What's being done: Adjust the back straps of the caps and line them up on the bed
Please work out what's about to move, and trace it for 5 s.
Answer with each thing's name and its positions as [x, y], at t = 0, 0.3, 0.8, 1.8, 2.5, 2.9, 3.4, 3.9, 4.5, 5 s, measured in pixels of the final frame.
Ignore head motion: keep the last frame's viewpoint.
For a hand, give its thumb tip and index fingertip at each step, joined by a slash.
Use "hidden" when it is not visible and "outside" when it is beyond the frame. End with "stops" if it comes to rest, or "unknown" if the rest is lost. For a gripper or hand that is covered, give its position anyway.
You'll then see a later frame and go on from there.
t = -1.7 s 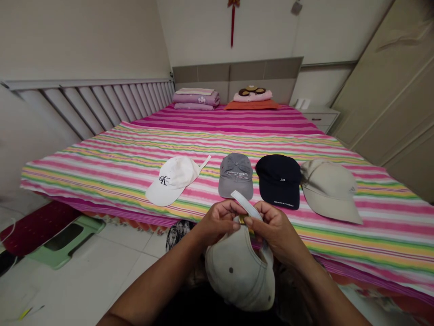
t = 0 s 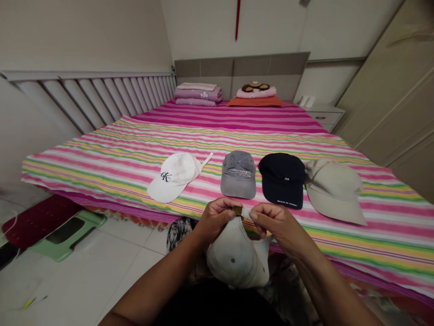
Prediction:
pale blue polo cap: [237, 256] [236, 258] [236, 260] stops
left hand: [236, 213]/[237, 207] [238, 215]/[239, 208] [241, 218]/[242, 210] [242, 220]/[241, 210] [240, 218]/[240, 210] [240, 226]/[236, 204] [240, 226]/[235, 202] [238, 224]/[234, 202] [239, 226]/[238, 216] [236, 216]/[237, 217]
right hand: [249, 212]/[254, 221] [248, 212]/[253, 220] [249, 215]/[254, 223] [251, 217]/[255, 225] [244, 220]/[248, 233] [246, 221]/[247, 229] [244, 222]/[249, 223] [242, 220]/[244, 231] [240, 219]/[244, 228] [241, 219]/[245, 227]

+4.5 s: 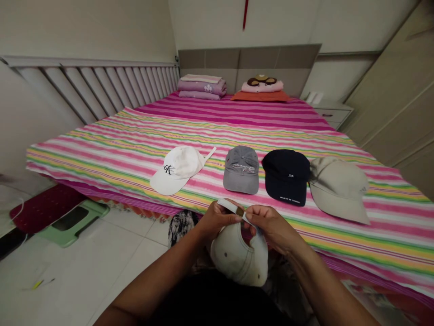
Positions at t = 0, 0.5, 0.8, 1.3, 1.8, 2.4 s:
pale blue polo cap: [238, 256] [239, 256] [236, 256] [235, 253] [232, 252] [227, 243]
left hand: [242, 220]/[241, 210] [239, 210]/[240, 211] [240, 214]/[240, 219] [238, 215]/[234, 214] [230, 205]/[231, 215] [221, 199]/[219, 202]

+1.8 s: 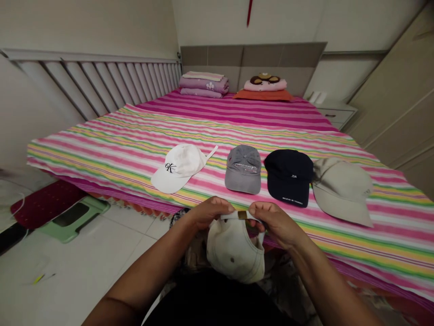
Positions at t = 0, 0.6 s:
pale blue polo cap: [235, 253] [230, 243]
left hand: [233, 205]/[233, 214] [224, 199]/[222, 201]

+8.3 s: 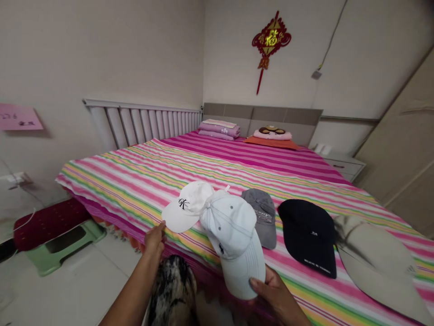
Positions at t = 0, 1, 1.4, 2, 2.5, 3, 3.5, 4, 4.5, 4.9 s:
pale blue polo cap: [235, 237] [223, 195] [221, 199] [225, 200] stops
white CK cap: [189, 205] [140, 192] [168, 191] [233, 247] [246, 275] [259, 308] outside outside outside outside
left hand: [165, 221]/[162, 226] [150, 230]/[145, 219] [169, 233]/[164, 220] [211, 294]/[219, 276] [215, 246]/[220, 232] [214, 267]/[224, 262] [244, 276]/[245, 270] [252, 277]/[247, 272] [252, 286]/[251, 281] [252, 286]/[252, 281]
right hand: [251, 279]/[241, 271] [220, 209]/[222, 207] [220, 219]/[219, 223] [259, 232]/[249, 212] [302, 274]/[272, 261] [329, 302]/[295, 288] [321, 298]/[313, 308] [313, 277]/[304, 288] [279, 294]/[290, 315] [275, 298]/[286, 319]

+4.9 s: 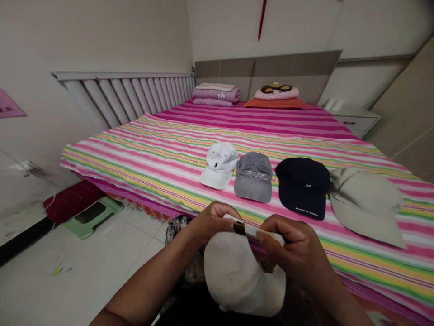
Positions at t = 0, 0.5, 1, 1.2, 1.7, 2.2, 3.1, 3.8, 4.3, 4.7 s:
left hand: [237, 225]/[239, 223] [240, 227]/[241, 225] [245, 227]/[244, 226] [245, 227]/[247, 227] [242, 230]/[245, 228] [243, 230]/[242, 229] [242, 232]/[244, 232] [242, 231]/[240, 231] stops
right hand: [256, 232]/[265, 245] [259, 236]/[264, 250] [259, 236]/[259, 246] [261, 236]/[261, 245] [260, 235]/[258, 245] [259, 237]/[258, 247] [254, 239]/[253, 247] [253, 237]/[254, 244] [252, 237]/[253, 243] [251, 236]/[252, 241]

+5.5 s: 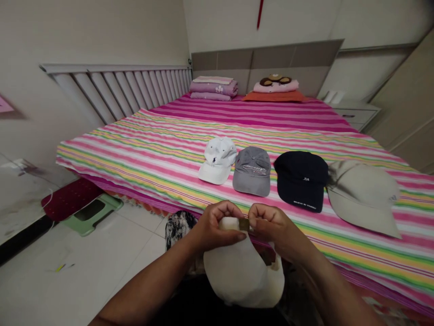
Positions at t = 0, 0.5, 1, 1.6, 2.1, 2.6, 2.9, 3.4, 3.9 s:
white CK cap: [241, 271] [239, 267] [238, 261] [238, 264] [240, 264] [239, 263] [243, 262] stops
left hand: [245, 235]/[241, 219] [244, 230]/[236, 217] [239, 226]/[233, 214] [238, 228]/[234, 218] [239, 231]/[236, 219] [240, 232]/[237, 220] [234, 214]/[233, 216] [235, 219]/[231, 219] [236, 220]/[233, 220]
right hand: [246, 220]/[254, 227] [248, 219]/[252, 226] [248, 215]/[248, 223] [246, 220]/[246, 227] [243, 222]/[248, 228] [244, 223]/[248, 229] [246, 218]/[249, 225] [238, 230]/[237, 220] [237, 227]/[234, 224]

